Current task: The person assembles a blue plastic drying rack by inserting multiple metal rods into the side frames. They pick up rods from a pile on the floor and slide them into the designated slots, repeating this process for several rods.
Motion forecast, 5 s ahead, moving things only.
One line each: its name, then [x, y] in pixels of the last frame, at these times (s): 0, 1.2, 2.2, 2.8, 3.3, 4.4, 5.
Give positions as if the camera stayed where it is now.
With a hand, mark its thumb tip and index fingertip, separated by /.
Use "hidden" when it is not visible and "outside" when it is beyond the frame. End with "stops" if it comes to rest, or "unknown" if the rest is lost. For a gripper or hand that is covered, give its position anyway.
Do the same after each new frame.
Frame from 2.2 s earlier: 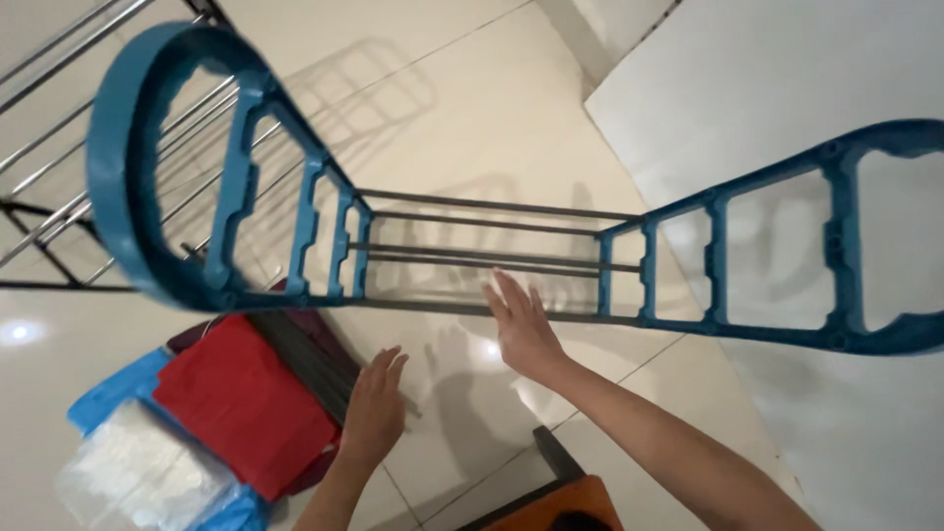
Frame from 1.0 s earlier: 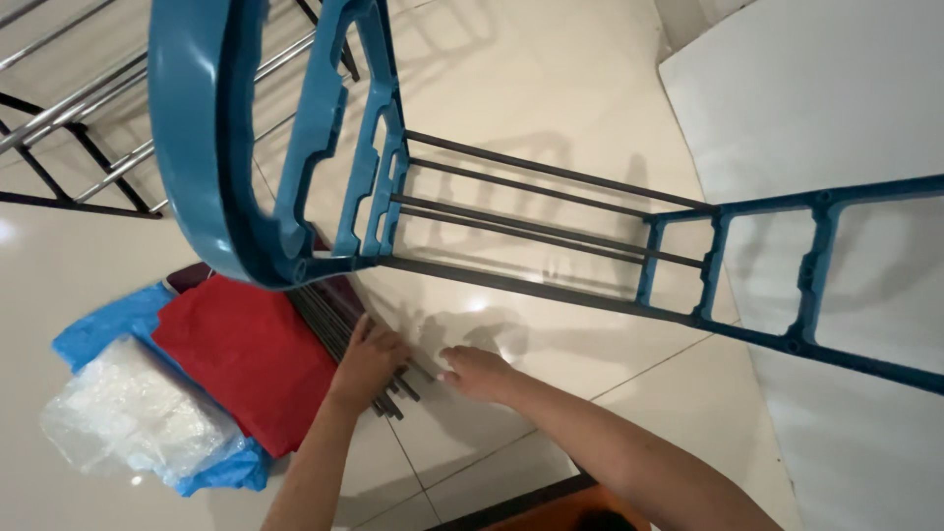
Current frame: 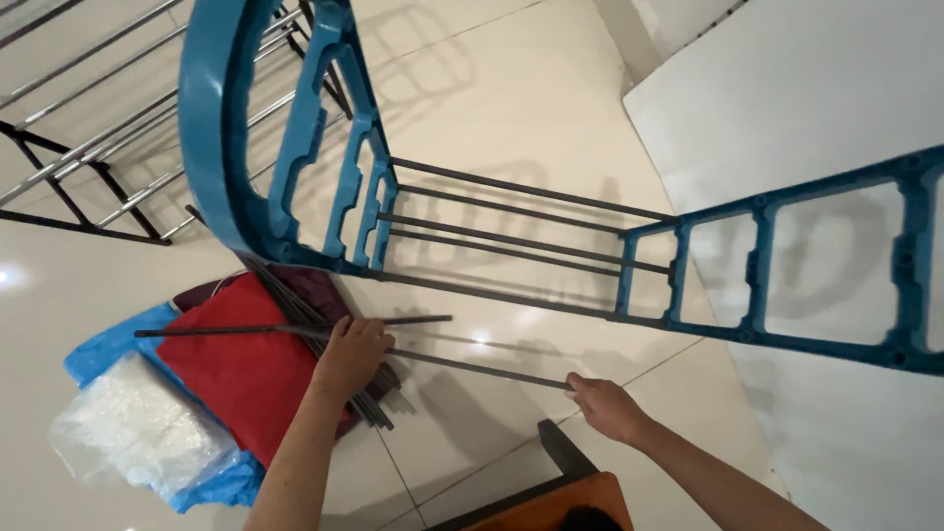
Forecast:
dark gray metal rod: [420, 357] [545, 324] [556, 212] [561, 204] [556, 202] [539, 210] [558, 212]
left hand: [378, 355]/[387, 338] [359, 312]/[320, 291] [348, 159]/[329, 114] [327, 193]/[323, 144] [341, 209]/[322, 148] [368, 215]/[315, 187] [417, 191]/[423, 186]
right hand: [568, 395]/[575, 391] [481, 321]/[489, 313] [488, 188]/[500, 188] [482, 189]/[499, 187] [480, 195]/[497, 192] [459, 205]/[475, 197] [547, 217]/[530, 193]

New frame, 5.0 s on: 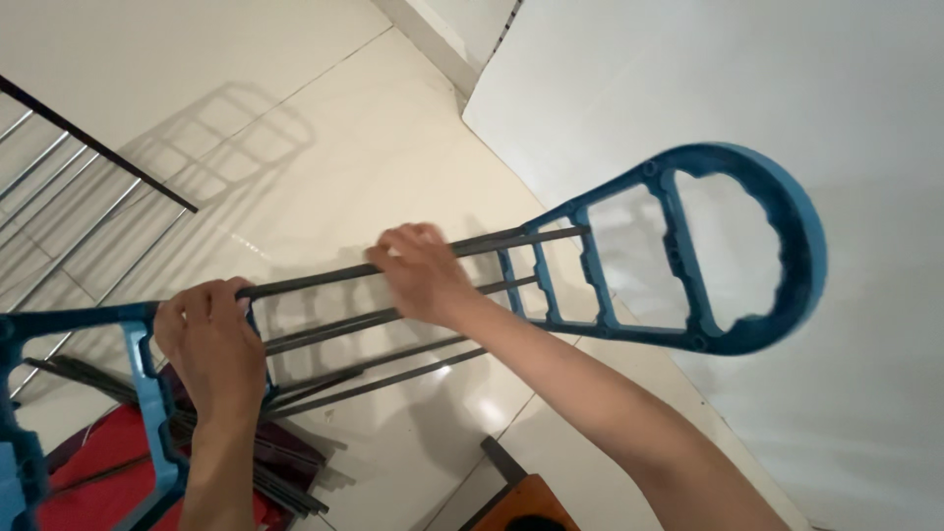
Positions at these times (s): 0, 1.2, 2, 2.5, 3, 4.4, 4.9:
dark gray metal rod: [406, 265] [374, 251] [374, 254] [373, 252] [360, 258] [357, 260] [350, 263]
left hand: [241, 298]/[246, 290] [236, 299]/[237, 288] [232, 303]/[238, 289] [263, 301]/[259, 277] [311, 281]/[326, 264] stops
right hand: [398, 273]/[370, 256] [540, 207]/[565, 227] [534, 211]/[563, 232] [550, 204]/[572, 182] [551, 204]/[570, 184] [526, 213]/[565, 195] [525, 208]/[557, 195]

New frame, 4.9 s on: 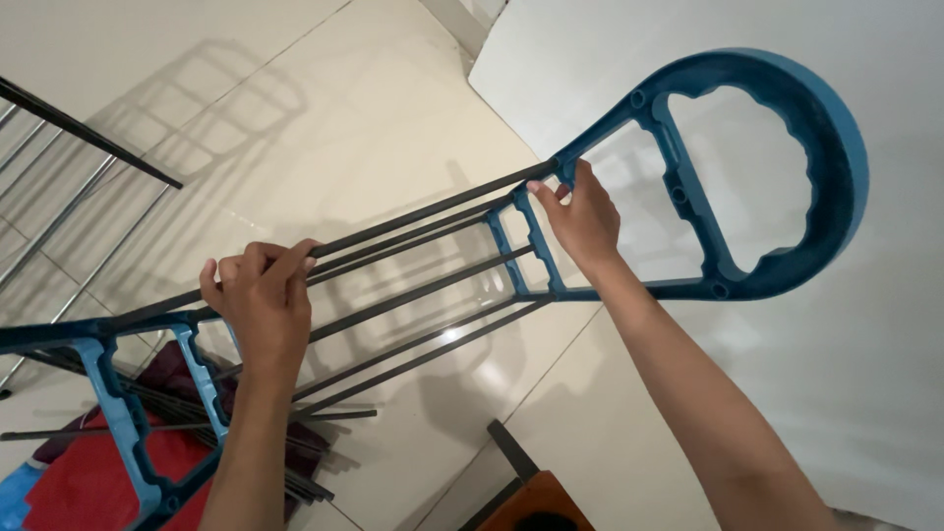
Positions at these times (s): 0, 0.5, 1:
left hand: [306, 261]/[314, 252] [307, 267]/[321, 252] [228, 295]/[195, 290]
right hand: [528, 187]/[563, 173] [523, 211]/[564, 169] [540, 217]/[555, 163]

